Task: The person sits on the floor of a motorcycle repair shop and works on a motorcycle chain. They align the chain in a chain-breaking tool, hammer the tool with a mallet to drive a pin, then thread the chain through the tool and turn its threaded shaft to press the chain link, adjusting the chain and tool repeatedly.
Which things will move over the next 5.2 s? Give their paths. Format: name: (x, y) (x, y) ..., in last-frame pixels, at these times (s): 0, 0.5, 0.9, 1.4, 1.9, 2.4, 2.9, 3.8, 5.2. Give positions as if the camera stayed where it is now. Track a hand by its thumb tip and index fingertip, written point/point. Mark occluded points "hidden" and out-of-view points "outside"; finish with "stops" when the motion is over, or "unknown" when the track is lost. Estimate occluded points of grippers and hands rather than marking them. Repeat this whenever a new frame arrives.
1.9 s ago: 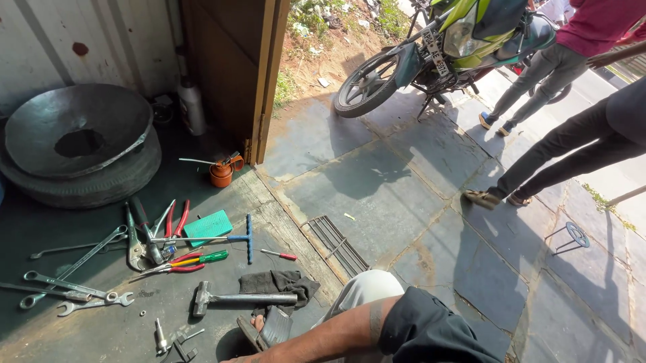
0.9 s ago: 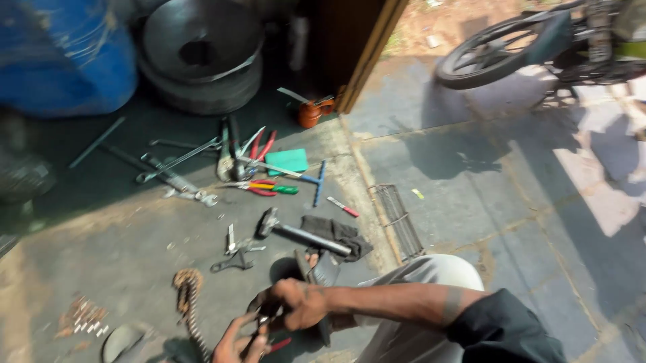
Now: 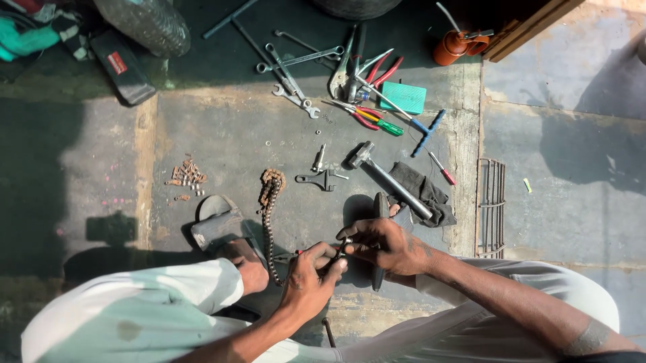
rusty motorcycle chain: (268, 230) (259, 234) (262, 238) (261, 239) (266, 238) (309, 194) (286, 210) (315, 241) (238, 220)
left hand: (344, 263)/(336, 264) (349, 266)/(341, 263) (353, 271)/(348, 264) (356, 270)/(348, 261) (342, 245)/(338, 240) (311, 204)/(310, 191) (292, 191)/(293, 172) (277, 224)/(287, 199) (210, 278)/(198, 276)
right hand: (350, 255)/(345, 239) (363, 259)/(360, 230) (370, 255)/(372, 233) (361, 259)/(362, 230) (391, 237)/(388, 226) (347, 173)/(347, 156) (273, 128)/(263, 114) (356, 141)/(348, 142) (354, 145)/(348, 144)

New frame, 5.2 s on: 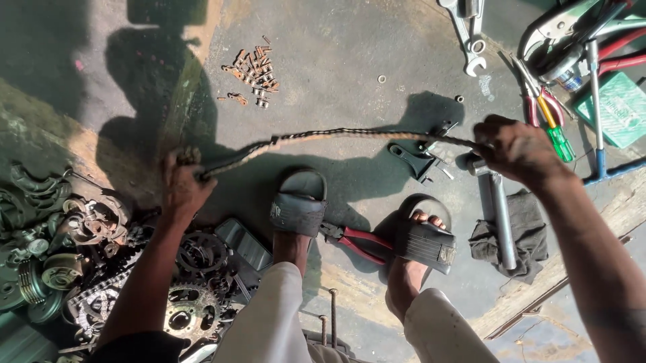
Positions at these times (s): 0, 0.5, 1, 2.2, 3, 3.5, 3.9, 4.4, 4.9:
rusty motorcycle chain: (278, 140) (266, 163) (280, 140) (274, 152) (278, 151) (287, 138) (288, 142) (290, 143) (292, 138)
left hand: (217, 183)/(203, 173) (330, 143)/(324, 119) (346, 129)/(359, 117) (345, 121)/(335, 103) (346, 122)/(335, 101) (373, 109)/(373, 96) (378, 109)/(379, 99) stops
right hand: (500, 138)/(493, 128) (434, 123)/(430, 111) (438, 118)/(440, 108) (428, 123)/(437, 106) (446, 104)/(451, 93) (424, 117)/(432, 107) (425, 118)/(442, 101) (424, 114)/(428, 97) (429, 110)/(432, 102)

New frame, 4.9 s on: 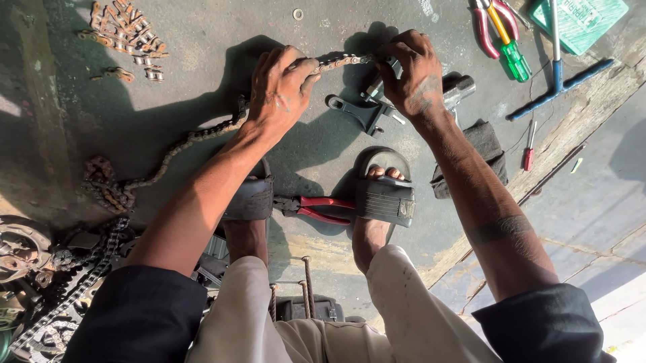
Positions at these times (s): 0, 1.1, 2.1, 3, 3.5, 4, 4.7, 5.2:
steel-handled hammer: (459, 93) (459, 93) (459, 93) (459, 93) (459, 93) (459, 93) (453, 132) (418, 136)
left hand: (316, 77)/(313, 63) (315, 86)/(312, 73) (317, 67)/(312, 39) (305, 74)/(319, 42) (312, 67)/(329, 36) (312, 70)/(333, 40) stops
right hand: (378, 65)/(380, 54) (381, 65)/(380, 55) (370, 42)/(370, 32) (357, 101)/(363, 59) unknown

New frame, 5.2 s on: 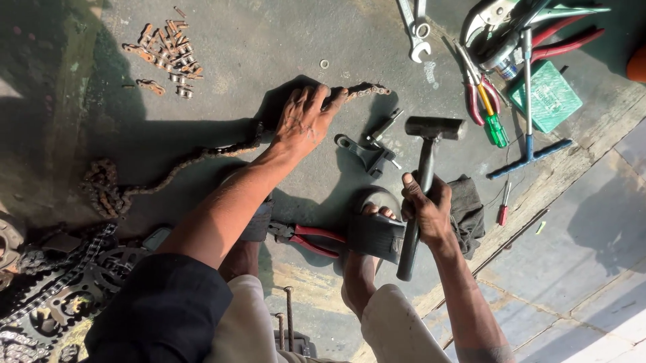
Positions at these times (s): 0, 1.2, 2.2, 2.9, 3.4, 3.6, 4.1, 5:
steel-handled hammer: (425, 173) (392, 137) (394, 128) (391, 125) (393, 125) (390, 127) stops
left hand: (318, 112)/(341, 89) (320, 117)/(341, 95) (322, 116)/(338, 93) (321, 116)/(338, 93) (325, 115)/(339, 94) (323, 117)/(338, 94) (321, 113)/(334, 92) (324, 109)/(322, 104)
right hand: (405, 178)/(410, 192) (376, 147)/(391, 144) (378, 142)/(395, 140) (378, 141)/(395, 136) (378, 141)/(394, 135) (377, 143)/(398, 121) (378, 142)/(401, 112) (378, 139)/(399, 110)

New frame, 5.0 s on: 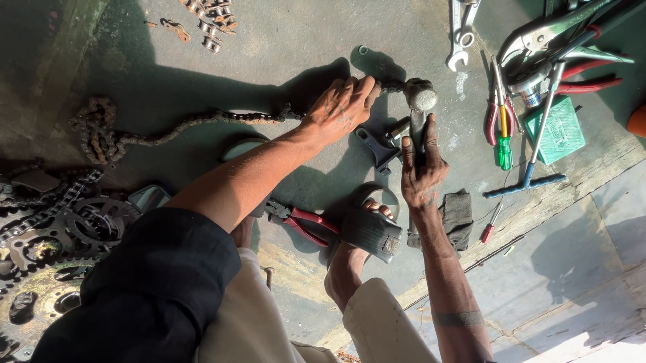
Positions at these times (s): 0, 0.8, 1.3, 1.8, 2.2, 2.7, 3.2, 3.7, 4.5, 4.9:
steel-handled hammer: (418, 129) (431, 130) (421, 124) (417, 125) (488, 145) (427, 126) (421, 127) (465, 128) (448, 140) (442, 159)
right hand: (405, 141)/(434, 117) (416, 145)/(444, 122) (408, 138)/(434, 114) (407, 140)/(432, 116) (448, 158)/(449, 145) (415, 142)/(443, 119) (411, 139)/(437, 115) (443, 154)/(463, 140) (435, 149)/(463, 134) (426, 167)/(427, 165)

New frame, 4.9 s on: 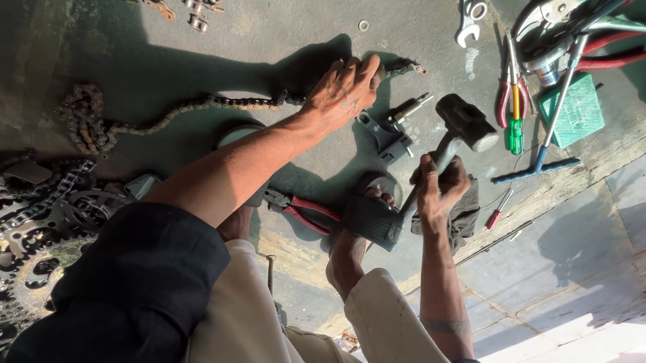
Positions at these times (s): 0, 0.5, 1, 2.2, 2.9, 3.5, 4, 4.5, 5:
steel-handled hammer: (446, 149) (427, 120) (424, 107) (453, 120) (451, 124) (441, 137) stops
chain breaker threaded shaft: (408, 108) (408, 108) (408, 108) (408, 108) (408, 108) (402, 127) (394, 118) (393, 120) (406, 103)
left hand: (356, 79)/(349, 80) (358, 81)/(348, 82) (360, 78)/(351, 77) (358, 82)/(356, 78) (359, 77)/(363, 66) (359, 84)/(381, 52) (391, 80)/(388, 59) (384, 70)/(382, 73) (386, 71)/(384, 73)
right hand: (429, 158)/(431, 155) (413, 126)/(433, 116) (409, 112)/(438, 82) (438, 123)/(465, 103) (424, 135)/(430, 124) (383, 135)/(395, 131) (374, 139)/(391, 109) (373, 137)/(385, 116) (392, 130)/(404, 118)

